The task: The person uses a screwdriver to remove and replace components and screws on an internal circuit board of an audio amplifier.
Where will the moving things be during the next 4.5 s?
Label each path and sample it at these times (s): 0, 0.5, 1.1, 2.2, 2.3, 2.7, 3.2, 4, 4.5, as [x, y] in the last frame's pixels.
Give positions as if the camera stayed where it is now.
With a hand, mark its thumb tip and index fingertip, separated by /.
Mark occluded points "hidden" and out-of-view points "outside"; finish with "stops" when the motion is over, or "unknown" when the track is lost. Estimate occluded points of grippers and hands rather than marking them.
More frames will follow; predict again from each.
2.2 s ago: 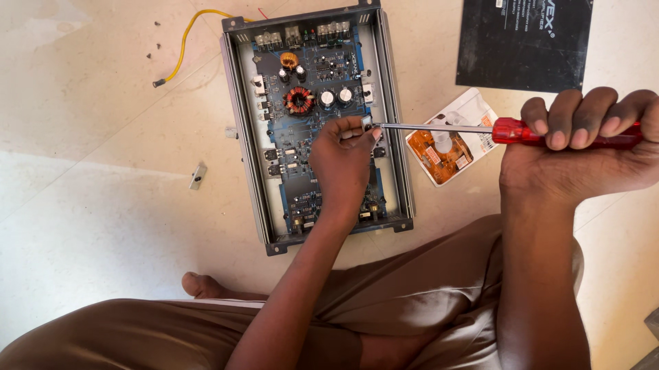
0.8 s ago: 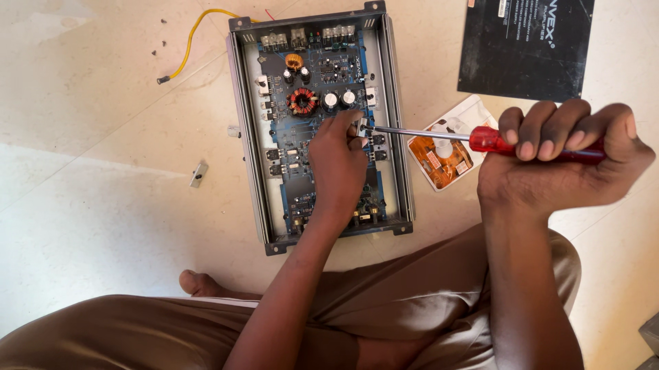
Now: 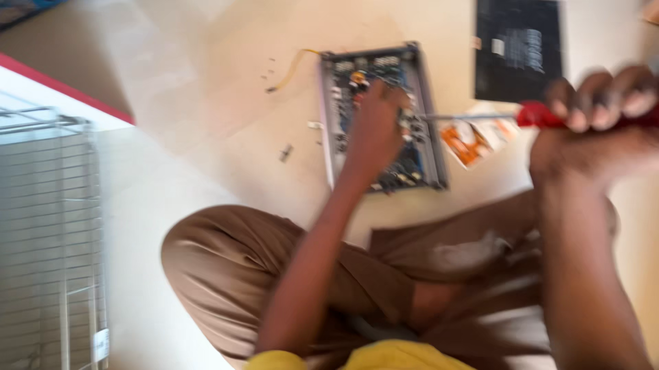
red-handled screwdriver: [534, 115] [462, 92] [392, 69] [390, 68] [384, 66] [331, 42] [319, 40] [316, 42] [308, 40]
small metal clamp with screw: [406, 118] [345, 103] [338, 106] stops
left hand: [396, 132]/[399, 108] [347, 118]/[342, 92] [342, 118]/[336, 97] stops

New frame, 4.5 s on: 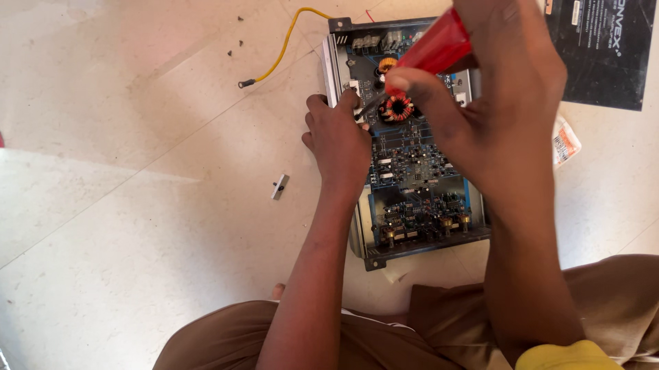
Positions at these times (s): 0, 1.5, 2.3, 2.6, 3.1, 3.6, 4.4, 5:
red-handled screwdriver: [399, 80] [402, 66] [407, 69] [399, 72] [399, 74] [400, 76] [398, 79] [405, 75]
right hand: [412, 77]/outside [406, 47]/[453, 12] [411, 61]/[455, 0] [409, 63]/outside [404, 59]/outside [400, 62]/outside [406, 78]/[439, 8] [424, 69]/[455, 14]

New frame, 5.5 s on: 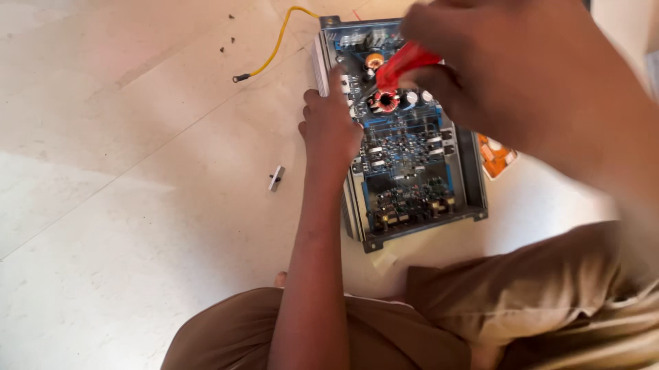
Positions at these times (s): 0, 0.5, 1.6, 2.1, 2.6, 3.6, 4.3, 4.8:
red-handled screwdriver: [390, 77] [410, 81] [459, 124] [481, 167] [489, 165] [535, 144] [495, 159] [483, 160]
open audio amplifier with circuit board: [398, 131] [404, 134] [414, 147] stops
small metal clamp with screw: [351, 108] [360, 109] [371, 126] stops
small metal clamp with screw: hidden hidden [346, 161] hidden hidden [369, 122] [362, 124] [372, 122]
left hand: [351, 127]/[337, 70] [370, 117]/[332, 113] [336, 131]/[306, 125] [322, 159]/[314, 152] [323, 158]/[323, 149] [370, 135]/[350, 110] [363, 135]/[360, 111] [377, 131]/[377, 116]
right hand: [430, 82]/[436, 47] [427, 79]/[421, 56] [491, 200]/[499, 181] [487, 183]/[482, 174] [491, 178]/[482, 171] [532, 160]/[536, 147] [495, 177]/[498, 160] [484, 180]/[486, 162]

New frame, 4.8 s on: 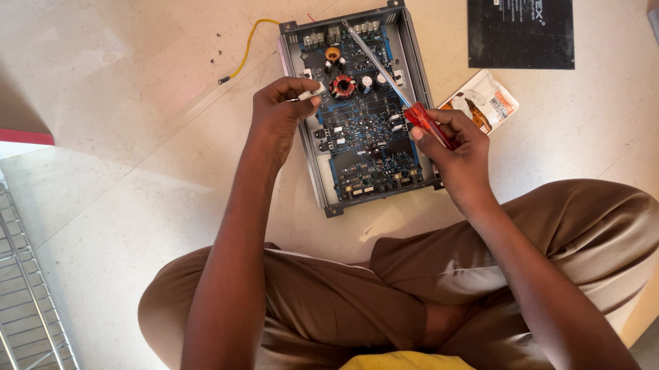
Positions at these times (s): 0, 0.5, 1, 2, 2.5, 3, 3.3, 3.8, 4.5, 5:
red-handled screwdriver: [416, 115] [421, 133] [448, 140] outside [596, 157] [508, 88] [497, 94] [530, 74] [542, 79] [553, 71]
small metal clamp with screw: [311, 92] [300, 75] [327, 61] [436, 157] [416, 137] [413, 135] [410, 150] [405, 149] [409, 129] [415, 119]
left hand: [319, 101]/[317, 87] [289, 72]/[296, 71] [316, 55]/[325, 56] [434, 164]/[451, 135] [427, 150]/[418, 115] [418, 145]/[409, 126] [408, 157]/[405, 117] [408, 158]/[394, 131] [420, 144]/[407, 118] [429, 128]/[413, 103]
right hand: [417, 134]/[424, 118] [427, 152]/[432, 129] [457, 163]/[463, 137] outside outside [540, 76]/[537, 76] [533, 77]/[531, 68] [593, 80]/[584, 74] [605, 82]/[595, 82] [597, 69]/[591, 70]

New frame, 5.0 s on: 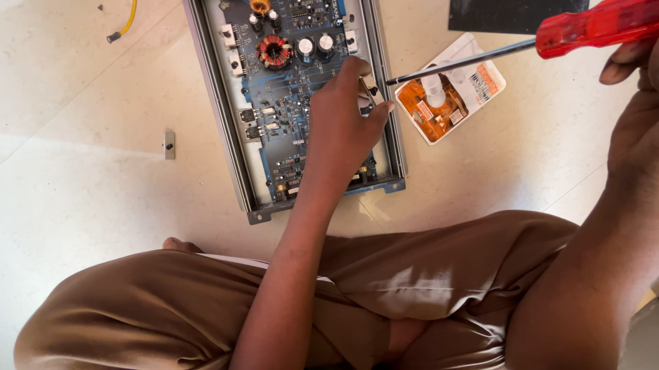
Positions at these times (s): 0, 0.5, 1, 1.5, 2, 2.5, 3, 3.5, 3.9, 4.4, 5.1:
red-handled screwdriver: [556, 37] [548, 34] [532, 35] [503, 37] [474, 49] [468, 48] [438, 57] [414, 61] [415, 69] [416, 74] [420, 63]
left hand: [391, 104]/[369, 69] [389, 102]/[367, 66] [390, 104]/[368, 68] [387, 118]/[368, 82] [378, 115]/[366, 76] [374, 113]/[362, 74] [375, 114]/[363, 77] [376, 117]/[367, 79] stops
right hand: [619, 41]/[611, 40] [612, 38]/[607, 39] [605, 31]/[605, 31] [593, 10]/[593, 8] [553, 39]/outside [540, 50]/[579, 3] [503, 61]/outside [441, 43]/outside [414, 53]/outside [409, 67]/outside [410, 63]/outside

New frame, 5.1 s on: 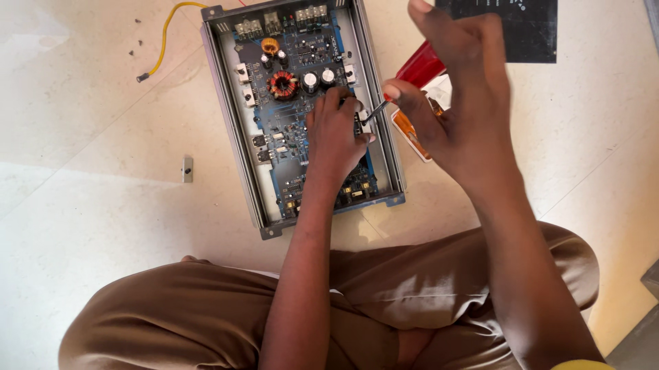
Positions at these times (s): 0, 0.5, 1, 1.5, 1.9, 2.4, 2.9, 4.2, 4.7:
right hand: [392, 89]/[431, 20] [406, 84]/[435, 15] [389, 96]/[432, 5] [389, 100]/[432, 17] [391, 96]/[416, 27] [395, 97]/[439, 22] [402, 84]/[439, 18] [397, 96]/[437, 22] [413, 65]/[420, 38]

